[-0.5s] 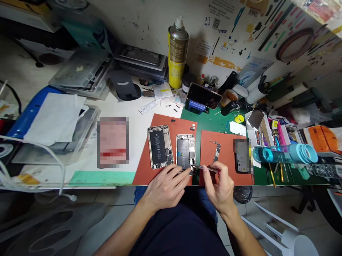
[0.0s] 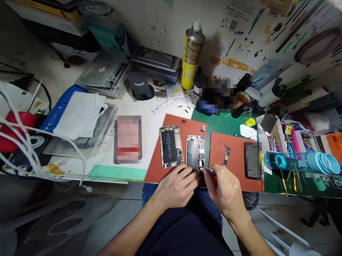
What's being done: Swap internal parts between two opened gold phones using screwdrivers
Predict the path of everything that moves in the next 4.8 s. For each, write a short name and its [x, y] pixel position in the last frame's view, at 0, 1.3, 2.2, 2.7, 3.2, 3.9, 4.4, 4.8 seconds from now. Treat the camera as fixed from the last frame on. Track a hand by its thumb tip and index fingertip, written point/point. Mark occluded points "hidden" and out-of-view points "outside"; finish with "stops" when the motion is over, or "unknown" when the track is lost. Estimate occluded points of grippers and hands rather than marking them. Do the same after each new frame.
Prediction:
precision screwdriver with red cap: [211, 171] [224, 172] [208, 180] [210, 179] [218, 187] [236, 194] [244, 193] [247, 195]
left hand: [193, 185]/[200, 179] [194, 184]/[200, 178] [192, 183]/[199, 178] [190, 182]/[200, 178] [211, 175]/[210, 174] [242, 177]/[232, 181] [232, 173]/[231, 176] [226, 165]/[228, 167]
right hand: [208, 173]/[207, 173] [218, 171]/[223, 169] [210, 183]/[209, 182] [215, 182]/[211, 183] [222, 189]/[217, 190] [242, 197]/[233, 196] [249, 193]/[240, 195] [253, 195]/[243, 196]

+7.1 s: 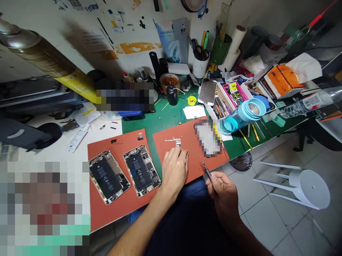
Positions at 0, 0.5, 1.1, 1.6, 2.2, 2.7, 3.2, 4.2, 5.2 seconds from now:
precision screwdriver with red cap: [208, 174] [213, 172] [179, 187] [163, 189] [151, 194] [148, 196] [150, 193] [155, 194] [209, 171]
left hand: [186, 154]/[188, 156] [181, 165]/[185, 162] [147, 200]/[146, 199] [149, 197]/[148, 196] [148, 200]/[149, 200] [150, 199]/[147, 201] [148, 198]/[148, 199] [149, 197]/[148, 198] [177, 176]/[182, 177]
right hand: [212, 173]/[208, 179] [216, 173]/[213, 171] [179, 189]/[179, 178] [164, 191]/[157, 185] [155, 198]/[146, 204] [152, 199]/[144, 203] [153, 198]/[144, 202] [155, 196]/[147, 198] [208, 170]/[217, 165]

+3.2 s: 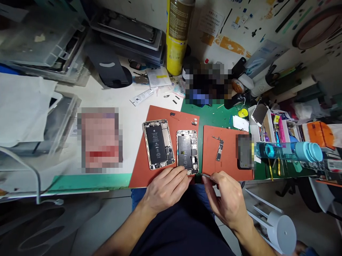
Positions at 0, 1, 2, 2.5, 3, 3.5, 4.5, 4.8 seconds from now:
precision screwdriver with red cap: [209, 177] [211, 180] [248, 181] [268, 192] [263, 194] [217, 184] [202, 174] [202, 173]
left hand: [187, 179]/[191, 180] [187, 178]/[189, 179] [223, 173]/[225, 175] [228, 159]/[228, 163] [211, 171]/[217, 169] [178, 181]/[189, 182] [180, 183]/[188, 183] [181, 184]/[188, 183]
right hand: [209, 182]/[205, 183] [208, 182]/[206, 180] [251, 180]/[254, 179] [268, 190]/[272, 192] [258, 191]/[266, 192] [211, 184]/[214, 182] [202, 177]/[199, 179] [201, 179]/[199, 181]

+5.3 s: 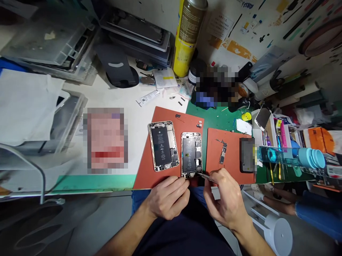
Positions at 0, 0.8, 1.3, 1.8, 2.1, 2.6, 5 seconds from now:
precision screwdriver with red cap: [208, 178] [206, 177] [212, 181] [235, 182] [252, 188] [259, 193] [239, 168]
left hand: [184, 194]/[188, 195] [185, 192]/[190, 194] [185, 191]/[190, 193] [211, 178]/[215, 176] [227, 173]/[228, 174] [231, 164]/[229, 162] unknown
right hand: [208, 181]/[206, 184] [206, 182]/[204, 183] [213, 183]/[213, 186] [240, 178]/[243, 182] [259, 185]/[260, 190] [263, 188]/[262, 194] unknown

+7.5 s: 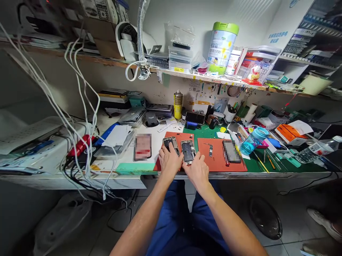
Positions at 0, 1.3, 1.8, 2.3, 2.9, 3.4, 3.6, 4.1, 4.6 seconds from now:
opened gold phone with blue tab and yellow battery mark: [188, 151] [186, 147] [188, 141] [196, 140] [193, 139] stops
left hand: [180, 152]/[170, 143] [180, 168]/[183, 159] [183, 170]/[183, 155] [182, 149]/[185, 149] [194, 152]/[186, 145] [195, 153]/[185, 146] stops
right hand: [185, 160]/[197, 153] [193, 156]/[194, 161] [188, 154]/[186, 162] [199, 152]/[194, 163] [203, 152]/[199, 152] [202, 153]/[198, 153] stops

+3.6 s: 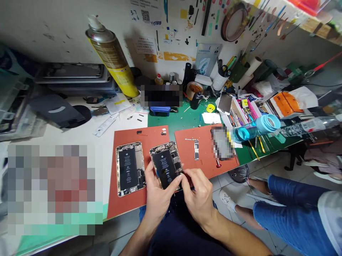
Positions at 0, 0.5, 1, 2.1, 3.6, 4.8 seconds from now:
opened gold phone with blue tab and yellow battery mark: [168, 166] [168, 167] [166, 168] [167, 169] [169, 171] [164, 214]
small black and silver phone module: hidden hidden hidden [180, 174] [192, 174] [156, 170]
left hand: [180, 174]/[157, 158] [180, 171]/[158, 159] [178, 172]/[155, 165] [179, 174]/[159, 169] [175, 175]/[160, 161] [147, 219]/[155, 197]
right hand: [186, 175]/[180, 173] [189, 177]/[182, 173] [186, 179]/[179, 169] [186, 173]/[180, 171] [197, 164]/[197, 162] [170, 164]/[173, 173]

